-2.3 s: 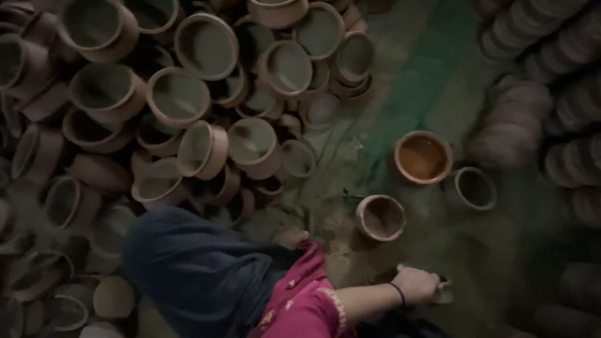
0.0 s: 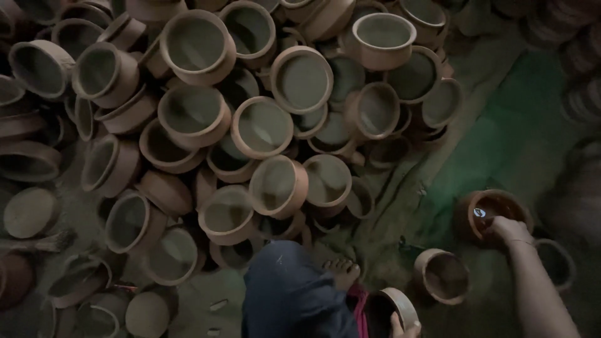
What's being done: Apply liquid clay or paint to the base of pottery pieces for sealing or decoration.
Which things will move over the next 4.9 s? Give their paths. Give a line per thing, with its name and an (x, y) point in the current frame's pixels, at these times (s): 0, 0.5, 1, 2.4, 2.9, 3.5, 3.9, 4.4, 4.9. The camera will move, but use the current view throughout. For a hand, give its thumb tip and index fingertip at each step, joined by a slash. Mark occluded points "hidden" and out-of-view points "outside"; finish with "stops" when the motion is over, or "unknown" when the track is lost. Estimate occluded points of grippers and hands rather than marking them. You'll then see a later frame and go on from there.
small clay pot: hidden hidden (412, 329) (404, 288) (400, 285) (405, 271) (407, 280) (411, 293) (410, 284)
orange clay-soaked sponge: (488, 226) (483, 224) (487, 239) (428, 315) (440, 323) (418, 309) (462, 303) (457, 284) (429, 306)
right hand: (485, 233)/(488, 220) (483, 225)/(485, 217) (486, 220)/(493, 221) outside/(424, 331) outside/(436, 324) (415, 335)/(408, 318) (450, 313)/(455, 299) (453, 297)/(453, 278) (419, 325)/(420, 315)

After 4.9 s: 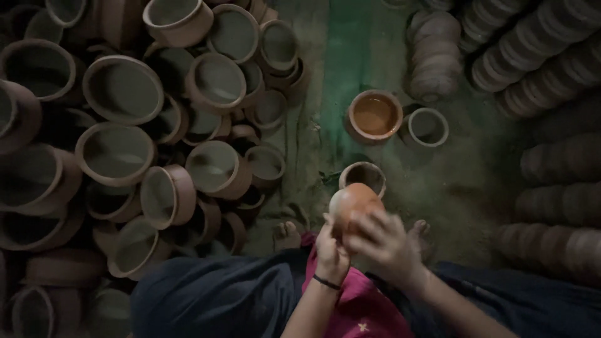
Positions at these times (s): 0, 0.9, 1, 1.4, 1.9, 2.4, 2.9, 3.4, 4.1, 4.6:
small clay pot: (356, 210) (355, 225) (358, 229) (346, 219) (346, 222) (329, 222) (349, 229) (352, 229) (346, 230) (344, 224)
orange clay-soaked sponge: (364, 223) (370, 238) (360, 216) (389, 207) (384, 216) (348, 208) (373, 227) (381, 223) (375, 223) (381, 225)
left hand: (324, 215)/(349, 207) (320, 220)/(345, 210) (327, 220)/(355, 220) (308, 222)/(328, 211) (315, 226)/(329, 212) (340, 228)/(345, 229) (337, 231)/(358, 226) (359, 253)/(365, 243) (334, 235)/(351, 217) (363, 265)/(363, 235)
right hand: (363, 243)/(357, 235) (365, 249)/(362, 241) (362, 237)/(355, 227) (397, 209)/(393, 201) (382, 217)/(383, 207) (353, 215)/(353, 205) (379, 261)/(367, 253) (389, 261)/(374, 249) (383, 256)/(368, 248) (382, 258)/(371, 250)

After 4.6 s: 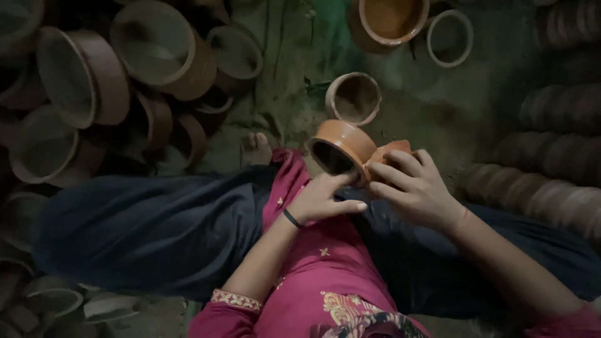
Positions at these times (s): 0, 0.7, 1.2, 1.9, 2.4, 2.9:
small clay pot: (344, 152) (350, 154) (352, 151) (347, 90) (354, 87) (360, 109)
orange clay-soaked sponge: (389, 160) (385, 161) (390, 152) (503, 112) (382, 58) (394, 120)
left hand: (358, 199)/(361, 167) (308, 152)/(342, 136) (347, 163)/(365, 151) (345, 71)/(342, 73) (312, 92)/(310, 82) (324, 109)/(311, 102)
right hand: (380, 195)/(372, 186) (378, 196)/(372, 186) (390, 171)/(386, 159) (556, 112)/(525, 95) (381, 62)/(380, 57) (399, 144)/(389, 135)

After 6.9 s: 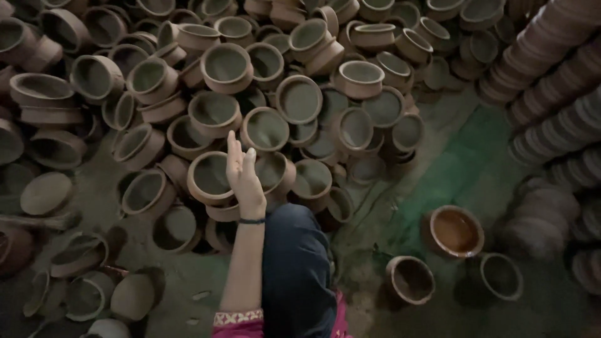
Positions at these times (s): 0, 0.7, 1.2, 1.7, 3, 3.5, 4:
small clay pot: (500, 276) (500, 276) (500, 276) (444, 267) (399, 267) stops
orange clay-soaked sponge: hidden outside hidden hidden (445, 283) (459, 286) (433, 288)
left hand: (250, 151)/(230, 134) (441, 209)/(443, 190) (471, 247)/(485, 232) (439, 287)/(434, 286) (371, 245)/(381, 253) (371, 244)/(382, 251) (364, 250)/(381, 252)

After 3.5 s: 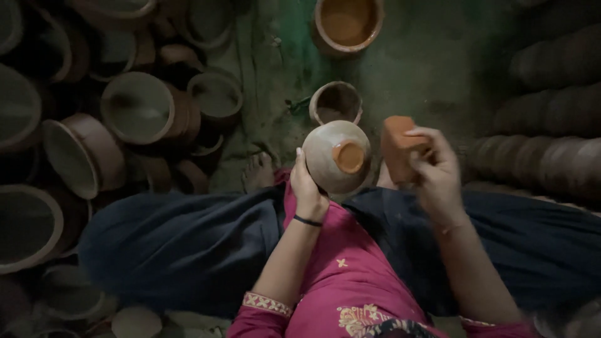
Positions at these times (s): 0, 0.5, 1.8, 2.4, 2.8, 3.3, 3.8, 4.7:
small clay pot: (337, 158) (333, 159) (323, 169) (321, 176) (316, 164) (326, 165) (321, 162) (328, 167)
orange clay-soaked sponge: (403, 149) (375, 175) (302, 136) (295, 159) (351, 174) (374, 145) (363, 175) (372, 172)
left hand: (297, 152)/(314, 145) (294, 163)/(313, 148) (264, 166)/(301, 140) (265, 177)/(298, 173) (277, 169)/(301, 152) (277, 168)/(302, 150) (269, 171)/(308, 149) (315, 183)/(332, 165)
right hand: (399, 156)/(400, 139) (373, 199)/(364, 196) (328, 157)/(308, 151) (309, 182)/(301, 177) (348, 200)/(341, 197) (377, 159)/(375, 145) (360, 202)/(356, 201) (369, 206)/(358, 196)

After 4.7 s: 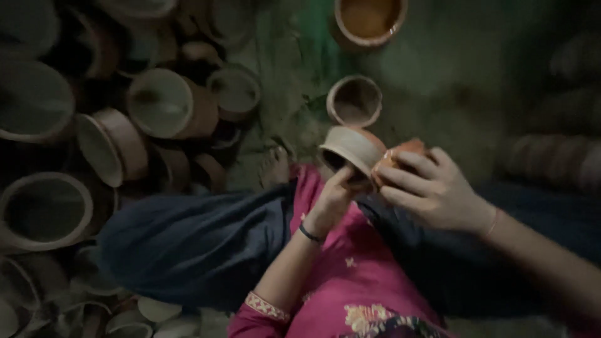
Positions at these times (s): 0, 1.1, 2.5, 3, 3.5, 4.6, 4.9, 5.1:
small clay pot: (353, 155) (354, 149) (373, 100) (357, 102) (342, 105) stops
orange clay-soaked sponge: (401, 163) (397, 165) (537, 151) hidden hidden (387, 141) (382, 98) (351, 94)
left hand: (338, 170)/(357, 153) (291, 153)/(338, 134) (353, 86)/(364, 78) (319, 95)/(327, 93) (321, 118)/(312, 104) (340, 139)/(326, 107) (337, 139)/(322, 110) (340, 143)/(321, 112)
right hand: (394, 199)/(384, 188) (386, 196)/(380, 189) (576, 153)/(553, 131) unknown

